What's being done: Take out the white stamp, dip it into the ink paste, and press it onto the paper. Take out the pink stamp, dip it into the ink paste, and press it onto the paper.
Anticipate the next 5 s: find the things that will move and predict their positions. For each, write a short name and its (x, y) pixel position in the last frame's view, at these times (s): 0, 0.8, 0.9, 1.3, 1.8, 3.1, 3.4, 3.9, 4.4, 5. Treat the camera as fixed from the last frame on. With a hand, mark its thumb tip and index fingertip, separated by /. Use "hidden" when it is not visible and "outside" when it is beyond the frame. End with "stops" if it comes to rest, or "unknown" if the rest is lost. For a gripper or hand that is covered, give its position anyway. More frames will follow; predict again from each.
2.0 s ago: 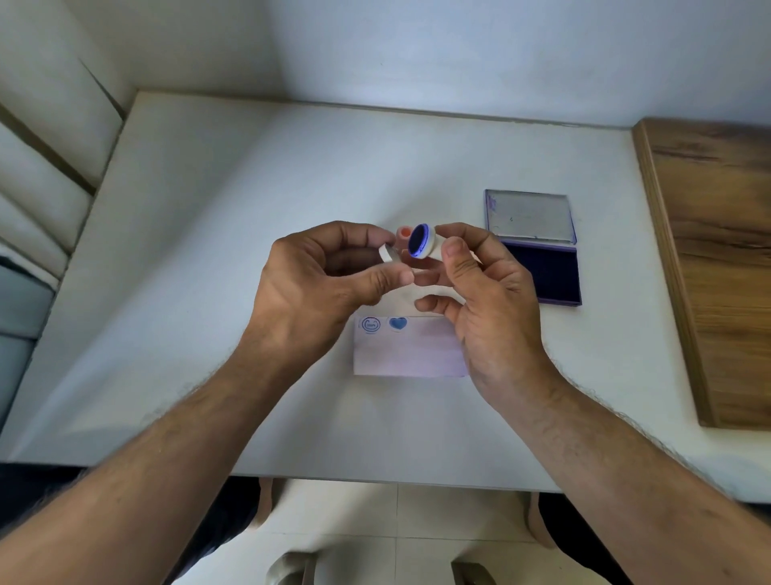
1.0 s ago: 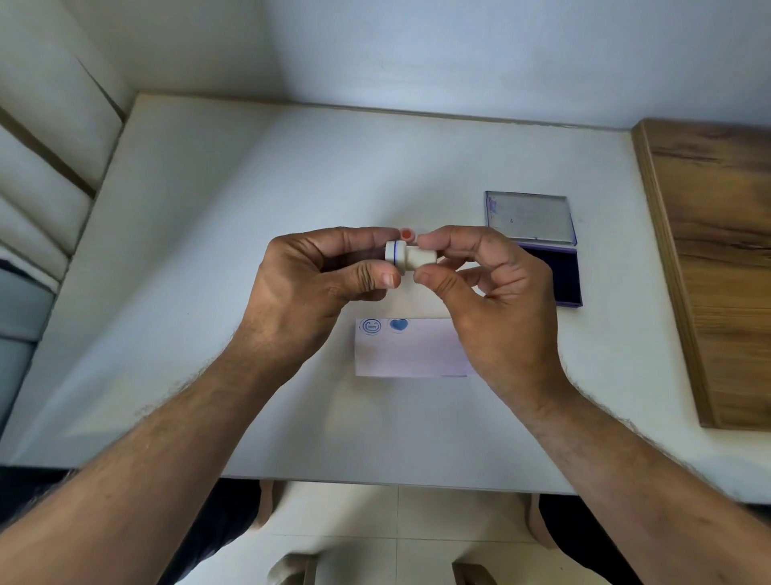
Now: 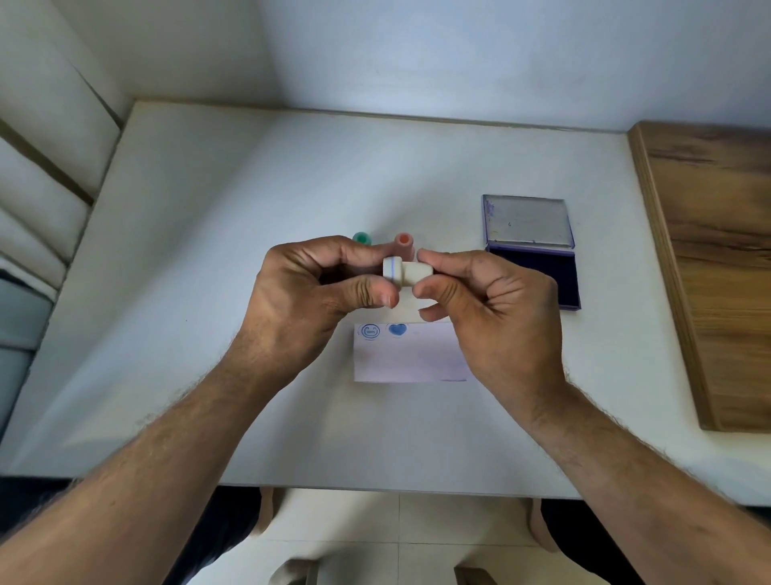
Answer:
white stamp: (411, 273) (412, 256) (415, 245) (459, 233) (461, 245) hidden hidden hidden hidden (474, 248)
white stamp cap: (389, 271) (393, 255) (397, 244) (450, 237) (454, 252) hidden hidden hidden hidden hidden
pink stamp: (404, 244) (404, 244) (404, 244) (404, 244) (404, 244) (426, 242) (437, 250) (433, 254) (430, 252) (489, 279)
pink stamp cap with smiley sticker: hidden hidden hidden (402, 260) (402, 260) (409, 244) (420, 250) (414, 255) (411, 252) (461, 273)
left hand: (397, 295)/(406, 265) (411, 282)/(400, 237) (410, 275)/(388, 215) (379, 252)/(381, 214) (376, 252)/(381, 217) (416, 261)/(389, 203) (428, 274)/(412, 218) (423, 266)/(416, 225) (414, 261)/(413, 221) (463, 282)/(470, 244)
right hand: (426, 275)/(425, 250) (430, 246)/(413, 245) (437, 237)/(420, 231) (462, 224)/(472, 200) (458, 241)/(473, 204) (435, 226)/(419, 237) (436, 213)/(421, 265) (429, 224)/(412, 254) (432, 224)/(412, 252) (477, 246)/(460, 264)

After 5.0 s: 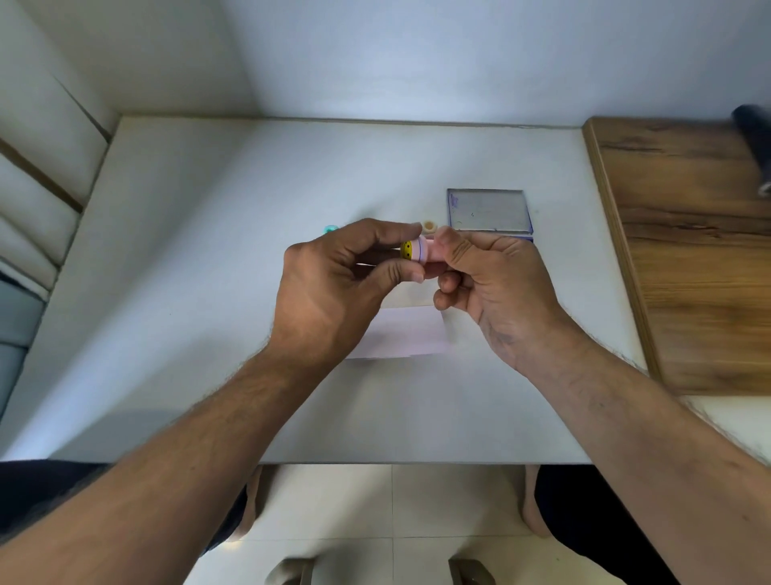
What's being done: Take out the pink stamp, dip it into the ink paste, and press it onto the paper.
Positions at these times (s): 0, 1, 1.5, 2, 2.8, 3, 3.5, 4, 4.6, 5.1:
pink stamp: (430, 250) (443, 236) (441, 241) (438, 254) (475, 228) (482, 246) (495, 259) (493, 261) (493, 260) (423, 260)
pink stamp cap with smiley sticker: (411, 250) (396, 278) (390, 281) stops
left hand: (420, 262)/(422, 225) (409, 279)/(391, 270) (400, 283)/(395, 256) (417, 269)/(402, 247) (433, 281)/(419, 285) (436, 284)/(419, 285) (432, 285)/(419, 286) (388, 293)/(408, 287) (354, 317)/(372, 308) (371, 322)/(363, 303)
right hand: (434, 231)/(419, 248) (455, 230)/(447, 231) (451, 239)/(445, 236) (438, 263)/(436, 239) (484, 236)/(480, 214) (484, 246)/(486, 232) (496, 249)/(495, 235) (494, 253)/(498, 239) (488, 254)/(497, 239) (431, 252)/(414, 248)

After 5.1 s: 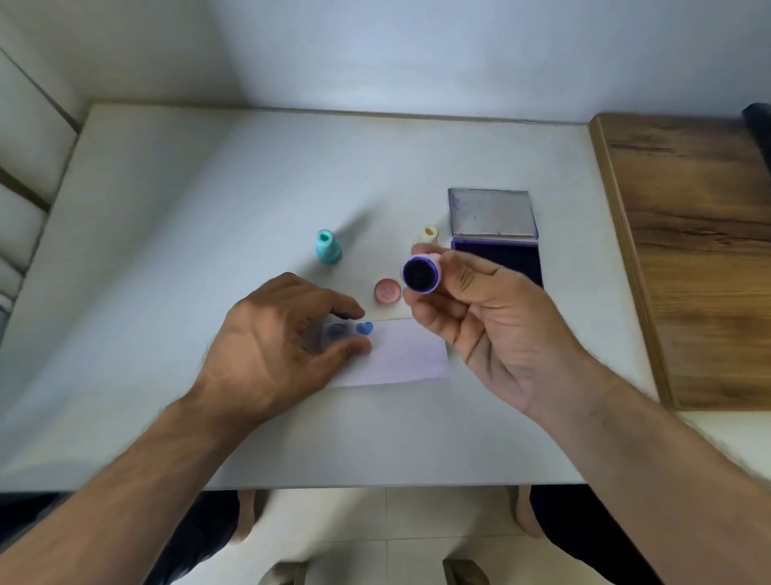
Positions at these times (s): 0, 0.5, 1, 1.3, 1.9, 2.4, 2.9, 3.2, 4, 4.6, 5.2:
pink stamp: (423, 273) (436, 271) (431, 279) (410, 299) (394, 322) (391, 326) (389, 323) (390, 323) (391, 324) (417, 272) (428, 269)
left hand: (366, 336)/(357, 315) (385, 358)/(367, 327) (384, 362)/(374, 327) (382, 364)/(373, 328) (384, 362)/(372, 324) (386, 362)/(374, 327) (387, 366)/(372, 326) (387, 365)/(369, 330) (390, 368)/(369, 333) (363, 277)/(370, 269) (363, 296)/(388, 279)
right hand: (432, 263)/(413, 259) (438, 272)/(433, 270) (439, 278)/(424, 261) (421, 296)/(412, 279) (395, 317)/(384, 292) (386, 329)/(384, 302) (391, 325)/(391, 314) (390, 321)/(392, 311) (392, 326)/(392, 317) (430, 265)/(428, 252) (442, 263)/(437, 255)

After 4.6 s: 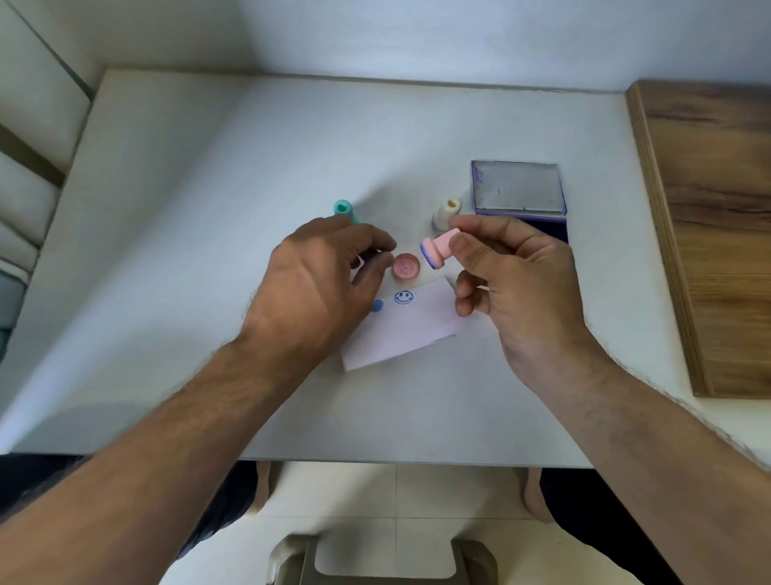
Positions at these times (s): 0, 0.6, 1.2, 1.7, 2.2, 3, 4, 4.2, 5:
pink stamp: (440, 247) (451, 245) (445, 234) (447, 228) (440, 229) (434, 238) (395, 182) (404, 192) (404, 226)
pink stamp cap with smiley sticker: (406, 267) (406, 259) (407, 249) (403, 231) (411, 229) (411, 235) (377, 185) (395, 199) (393, 236)
left hand: (383, 253)/(390, 244) (381, 273)/(408, 256) (407, 254)/(408, 187) (416, 254)/(399, 191) (425, 260)/(409, 211) (406, 249)/(410, 218) (404, 215)/(371, 162) (366, 191)/(354, 144) (348, 209)/(370, 171)
right hand: (454, 240)/(452, 226) (467, 238)/(461, 230) (466, 223)/(450, 217) (468, 221)/(443, 213) (454, 227)/(438, 214) (445, 249)/(448, 222) (410, 168)/(408, 166) (405, 178)/(421, 161) (395, 204)/(405, 171)

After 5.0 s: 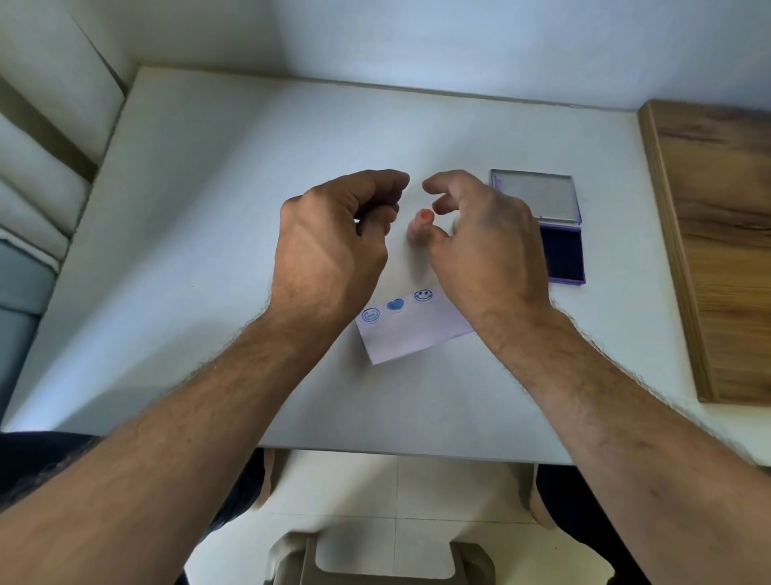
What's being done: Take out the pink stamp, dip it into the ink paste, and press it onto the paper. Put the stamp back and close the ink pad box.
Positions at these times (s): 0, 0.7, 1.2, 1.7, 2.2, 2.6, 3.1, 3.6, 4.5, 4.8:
purple ink pad box with lid: (540, 226) (540, 226) (540, 226) (541, 224) (540, 224) (546, 226) (558, 225) (590, 250) (583, 249) (582, 250)
left hand: (378, 208)/(400, 173) (434, 250)/(467, 223) (547, 177)/(559, 152) (511, 204)/(520, 175) (520, 195)/(524, 174) (539, 207)/(537, 173) (573, 174)/(574, 173) (575, 276)/(578, 253) (569, 294)/(572, 222) (569, 292)/(571, 225)
right hand: (420, 206)/(430, 175) (523, 247)/(566, 196) (532, 282)/(598, 210) (541, 276)/(601, 209) (541, 274)/(600, 209) (549, 278)/(605, 210) (553, 281)/(628, 196) (551, 272)/(582, 220) (568, 287)/(598, 211) (566, 289)/(599, 210)

